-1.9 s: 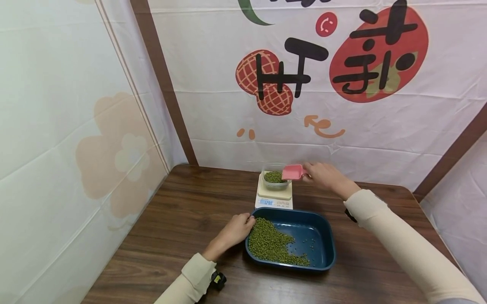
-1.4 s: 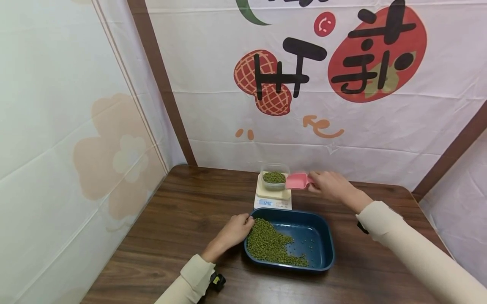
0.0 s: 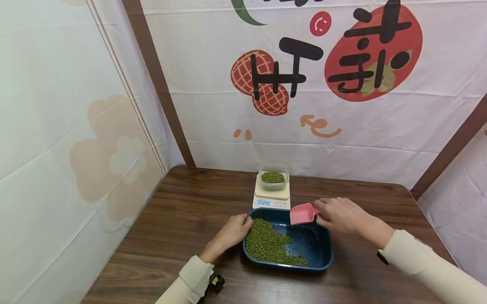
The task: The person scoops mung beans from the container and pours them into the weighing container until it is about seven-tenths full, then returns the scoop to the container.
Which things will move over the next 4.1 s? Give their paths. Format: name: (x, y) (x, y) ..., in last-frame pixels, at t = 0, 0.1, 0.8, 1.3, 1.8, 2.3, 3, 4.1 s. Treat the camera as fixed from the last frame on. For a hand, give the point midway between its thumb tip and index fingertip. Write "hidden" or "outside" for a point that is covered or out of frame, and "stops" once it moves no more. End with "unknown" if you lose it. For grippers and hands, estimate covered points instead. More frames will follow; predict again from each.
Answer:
pink plastic scoop: (304, 214) (304, 216) (308, 230) (301, 232) (295, 232) (291, 232) (284, 233) (276, 234)
right hand: (307, 213) (308, 216) (310, 229) (304, 232) (297, 232) (292, 232) (284, 233) (275, 235)

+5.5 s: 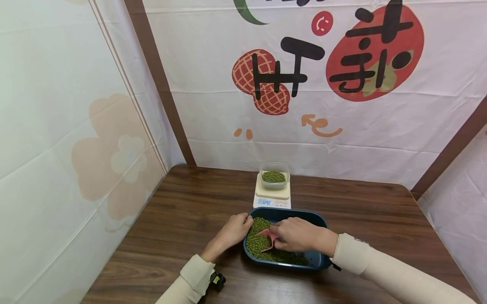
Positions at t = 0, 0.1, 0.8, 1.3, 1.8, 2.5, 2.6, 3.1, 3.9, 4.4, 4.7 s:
pink plastic scoop: (269, 238) (269, 238) (267, 240) (267, 240) (266, 240) (271, 234) (271, 233) (272, 228) (274, 221) (276, 213) (277, 209)
right hand: (264, 240) (265, 240) (265, 241) (266, 242) (268, 241) (275, 235) (276, 234) (279, 230) (281, 224) (282, 216) (283, 212)

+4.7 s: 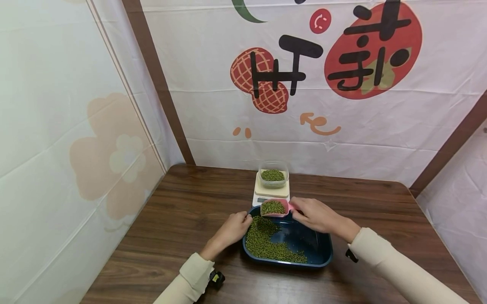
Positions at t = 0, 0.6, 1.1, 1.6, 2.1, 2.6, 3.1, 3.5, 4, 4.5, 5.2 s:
pink plastic scoop: (276, 208) (279, 199) (280, 192) (280, 185) (281, 180) (283, 175) (283, 173) (285, 172) stops
right hand: (282, 211) (282, 202) (282, 195) (283, 190) (284, 185) (286, 181) (286, 177) stops

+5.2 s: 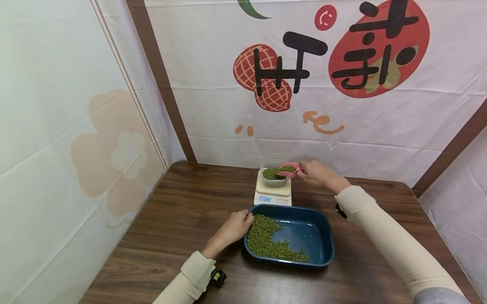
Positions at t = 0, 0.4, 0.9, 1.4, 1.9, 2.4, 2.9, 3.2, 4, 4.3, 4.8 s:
pink plastic scoop: (289, 170) (290, 169) (291, 169) (290, 167) (291, 164) (292, 168) (292, 167) (292, 167) (296, 171) (298, 174) (302, 183)
right hand: (289, 173) (290, 171) (290, 172) (290, 169) (290, 166) (291, 170) (291, 169) (291, 168) (300, 174) (303, 178) (308, 188)

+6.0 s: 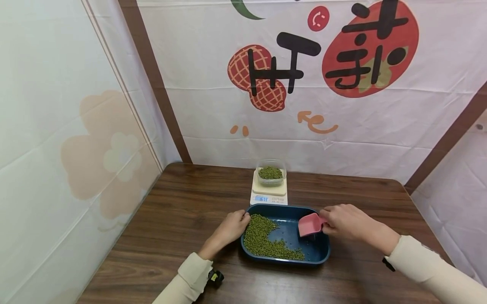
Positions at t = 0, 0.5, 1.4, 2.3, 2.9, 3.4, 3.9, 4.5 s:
pink plastic scoop: (310, 224) (313, 233) (313, 241) (302, 241) (294, 239) (287, 239) (282, 238) (276, 237)
right hand: (313, 223) (314, 231) (313, 238) (304, 240) (297, 239) (289, 239) (285, 239) (278, 238)

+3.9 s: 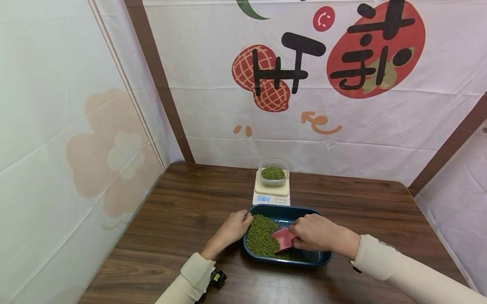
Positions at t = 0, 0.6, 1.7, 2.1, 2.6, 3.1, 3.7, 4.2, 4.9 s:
pink plastic scoop: (285, 239) (279, 238) (269, 237) (267, 238) (267, 239) (265, 240) (265, 239) (268, 235) (270, 229)
right hand: (288, 239) (280, 238) (267, 239) (266, 239) (265, 240) (266, 240) (269, 239) (273, 236) (277, 231)

